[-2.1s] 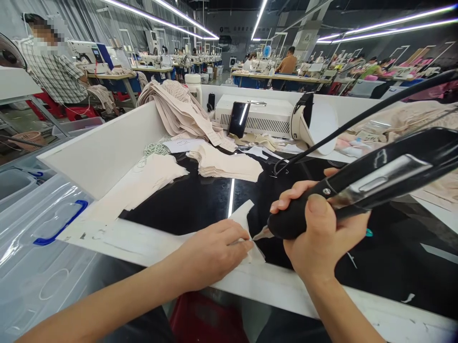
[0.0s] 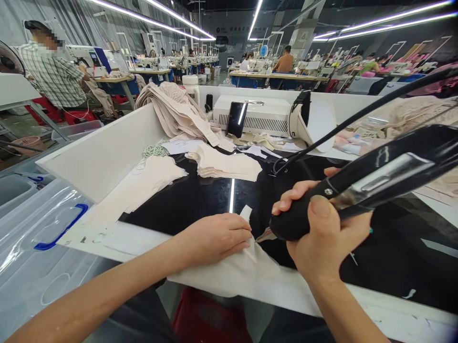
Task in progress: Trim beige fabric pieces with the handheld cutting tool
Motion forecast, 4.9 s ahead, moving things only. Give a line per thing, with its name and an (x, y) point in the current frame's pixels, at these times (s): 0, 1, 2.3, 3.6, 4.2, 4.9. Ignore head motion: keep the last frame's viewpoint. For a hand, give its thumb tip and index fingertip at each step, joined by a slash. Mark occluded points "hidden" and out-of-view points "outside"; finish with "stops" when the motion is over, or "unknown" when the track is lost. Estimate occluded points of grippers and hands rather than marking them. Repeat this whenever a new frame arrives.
black handheld cutting tool: (369, 184) (357, 176) (353, 178) (330, 161) (392, 166) (412, 154)
teal thread snips: (362, 228) (362, 228) (362, 228) (362, 228) (362, 228) (328, 223)
beige fabric piece: (236, 267) (237, 267) (242, 263) (242, 264) (232, 260) (229, 259)
left hand: (251, 244)/(251, 238) (243, 251)/(250, 241) (240, 230)/(248, 229) (237, 240)/(249, 236) (247, 232)/(248, 223) (232, 234)/(234, 232)
right hand: (303, 189)/(323, 183) (300, 181)/(326, 171) (298, 180)/(322, 174) (282, 168)/(304, 169) (316, 173)/(346, 161) (317, 214)/(303, 212)

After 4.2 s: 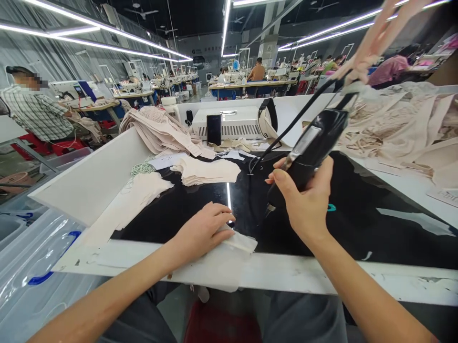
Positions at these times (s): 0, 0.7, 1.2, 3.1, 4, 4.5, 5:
black handheld cutting tool: (309, 155) (313, 144) stops
teal thread snips: (330, 208) (299, 208) (314, 225) (255, 321) (230, 320) (226, 319) (224, 321)
beige fabric piece: (223, 259) (222, 260) (234, 279) (199, 324) (200, 310) (201, 308) (203, 308)
left hand: (233, 230)/(234, 222) (221, 235)/(224, 233) (242, 262)/(230, 259) (232, 297)/(222, 297) (229, 303)/(223, 303) (225, 302)/(222, 303) (226, 308)/(222, 307)
right hand: (269, 168)/(294, 154) (294, 204)/(285, 204) (293, 217)/(286, 216) (249, 297)/(230, 292) (229, 305)/(239, 336) (225, 302)/(241, 331) (225, 302)/(233, 330)

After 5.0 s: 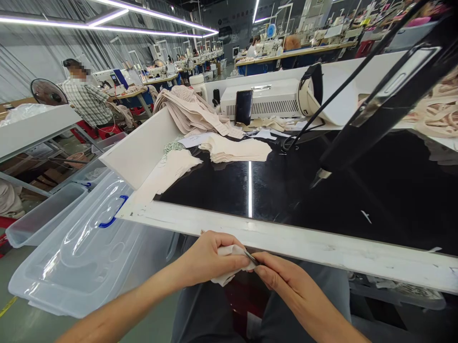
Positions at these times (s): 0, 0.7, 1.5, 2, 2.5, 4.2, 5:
teal thread snips: (258, 263) (259, 265) (339, 199) (356, 186) stops
beige fabric piece: (230, 262) (231, 265) (244, 250) (250, 226) (236, 147) (226, 175) (233, 164)
beige fabric piece: hidden hidden hidden hidden hidden (237, 150) (250, 221)
left hand: (252, 265)/(247, 265) (254, 269)/(249, 271) (259, 262)/(256, 259) (269, 213)/(253, 212) (221, 128)/(219, 133) (213, 125)/(211, 129) (252, 168)/(239, 178)
right hand: (251, 260)/(256, 284) (249, 259)/(259, 283) (329, 209)/(327, 198) unknown

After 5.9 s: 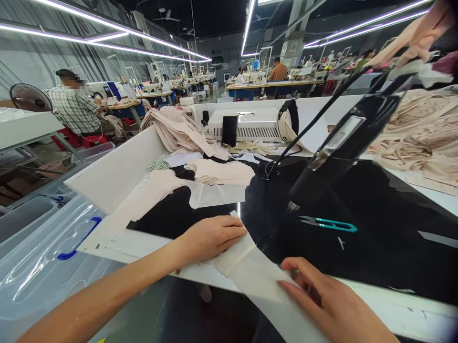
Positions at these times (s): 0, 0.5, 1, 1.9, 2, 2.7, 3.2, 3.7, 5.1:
black handheld cutting tool: (340, 151) (359, 149) (314, 164) (313, 180) (312, 178) (304, 166) (296, 163) (291, 160) (344, 162)
beige fabric piece: (258, 276) (253, 271) (252, 270) (254, 274) (254, 274) (253, 270) (253, 270) (253, 268) (237, 208)
left hand: (241, 238)/(249, 236) (242, 243)/(250, 237) (244, 250)/(249, 242) (242, 252)/(251, 242) (243, 252)/(251, 242) (245, 251)/(252, 241) (244, 251)/(252, 242) (243, 250)/(252, 241) (216, 182)/(209, 186)
right hand: (282, 276)/(282, 276) (328, 171)/(342, 138) (275, 174)/(307, 165) (273, 197)/(297, 182) (273, 192)/(300, 178) (264, 179)/(291, 171) (259, 173)/(284, 168) (256, 170)/(280, 167) (254, 212)/(261, 224)

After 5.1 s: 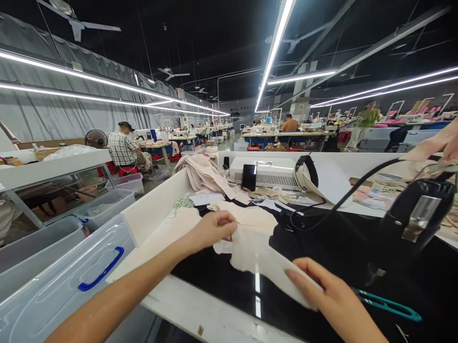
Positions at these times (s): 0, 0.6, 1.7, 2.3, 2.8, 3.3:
beige fabric piece: (223, 246) (223, 246) (239, 227) (242, 212) (242, 216) (246, 217)
beige fabric piece: (263, 259) (243, 215) hidden hidden hidden hidden
left hand: (242, 228)/(234, 230) (228, 196)/(225, 196) (225, 212)/(219, 212) (228, 195)/(221, 195) (221, 198)/(220, 195) (232, 216)/(233, 207)
right hand: (283, 269)/(292, 286) (259, 212)/(261, 211) unknown

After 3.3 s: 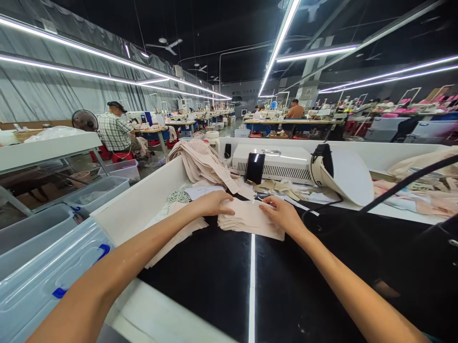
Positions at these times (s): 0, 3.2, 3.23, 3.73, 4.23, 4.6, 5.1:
black handheld cutting tool: (433, 262) (433, 262) (433, 262) (433, 262) outside (418, 243) (387, 243)
beige fabric piece: hidden (249, 278) (245, 285) (259, 305) (262, 315) stops
left hand: (234, 213)/(234, 202) (221, 279)/(217, 277) (221, 290)/(213, 286) (270, 309)/(270, 305) (301, 342)/(302, 337) (306, 329)/(300, 330) (298, 320)/(295, 329)
right hand: (259, 204)/(263, 200) (270, 288)/(270, 289) (269, 295)/(268, 297) outside/(312, 339) (415, 245)/(421, 222) (360, 227)/(398, 221) (349, 238)/(360, 224)

